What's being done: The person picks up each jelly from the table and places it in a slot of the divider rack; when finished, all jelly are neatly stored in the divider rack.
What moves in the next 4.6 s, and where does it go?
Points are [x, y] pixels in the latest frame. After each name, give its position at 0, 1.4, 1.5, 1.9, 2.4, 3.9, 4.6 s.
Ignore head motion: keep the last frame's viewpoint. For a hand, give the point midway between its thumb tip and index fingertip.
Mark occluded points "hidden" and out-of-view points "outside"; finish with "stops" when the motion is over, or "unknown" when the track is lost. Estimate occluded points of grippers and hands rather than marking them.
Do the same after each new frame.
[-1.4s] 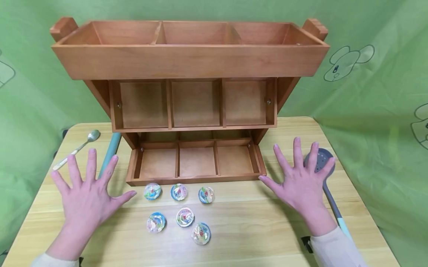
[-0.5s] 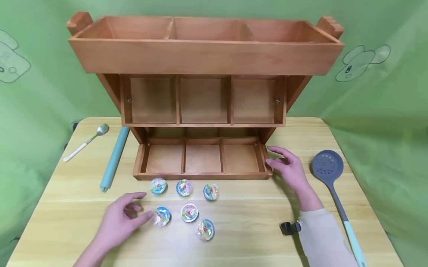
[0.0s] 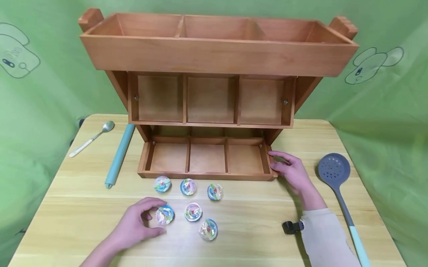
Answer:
small jelly cup with colorful lid: [165, 215] [160, 203] [161, 197] [167, 166] [175, 150] [180, 146] [180, 146]
left hand: [176, 216] [174, 203] [175, 197] [179, 167] [188, 150] [191, 147] [167, 163]

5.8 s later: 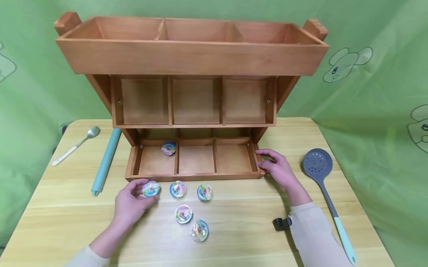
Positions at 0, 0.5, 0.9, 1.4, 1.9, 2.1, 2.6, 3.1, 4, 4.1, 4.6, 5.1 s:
small jelly cup with colorful lid: [151, 189] [150, 193] [148, 192] [151, 173] [160, 162] [163, 164] [167, 166] stops
left hand: [165, 190] [163, 192] [162, 193] [164, 173] [174, 162] [177, 164] [180, 166] [179, 167] [174, 172] [177, 178] [187, 191] [192, 192]

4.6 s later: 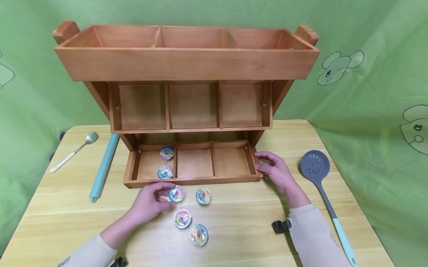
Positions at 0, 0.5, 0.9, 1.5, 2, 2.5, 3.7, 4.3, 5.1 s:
small jelly cup with colorful lid: [177, 194] [176, 194] [174, 195] [183, 182] [193, 160] [197, 155] [204, 152] stops
left hand: [186, 195] [190, 196] [189, 197] [197, 185] [206, 162] [211, 157] [219, 154] [211, 156] [192, 212]

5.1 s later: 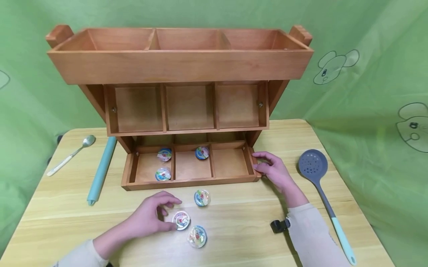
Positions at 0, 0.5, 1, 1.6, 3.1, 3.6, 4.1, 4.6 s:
small jelly cup with colorful lid: [181, 220] [181, 220] [179, 217] [181, 197] [204, 169] stops
left hand: [190, 213] [194, 221] [192, 219] [194, 199] [216, 169] [215, 169] [210, 167] [216, 217]

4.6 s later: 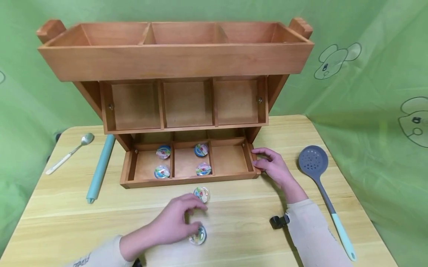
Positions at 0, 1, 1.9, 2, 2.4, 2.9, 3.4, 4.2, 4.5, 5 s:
small jelly cup with colorful lid: [197, 234] [195, 238] [210, 196] [212, 190] [223, 165] [232, 151] [237, 148] stops
left hand: [215, 214] [211, 238] [225, 197] [228, 190] [238, 166] [247, 151] [250, 149] [249, 147] [248, 148] [236, 152]

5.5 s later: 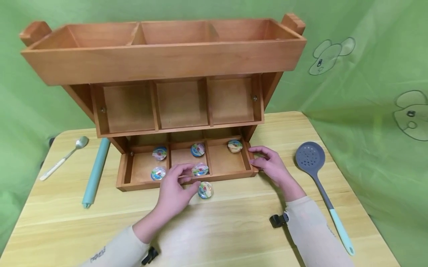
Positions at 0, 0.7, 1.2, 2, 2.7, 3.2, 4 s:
small jelly cup with colorful lid: [205, 190] [208, 192] [216, 197] [218, 196] [227, 165] [235, 158] [240, 164]
left hand: [208, 174] [221, 194] [234, 195] [235, 197] [243, 167] [252, 159] [251, 163]

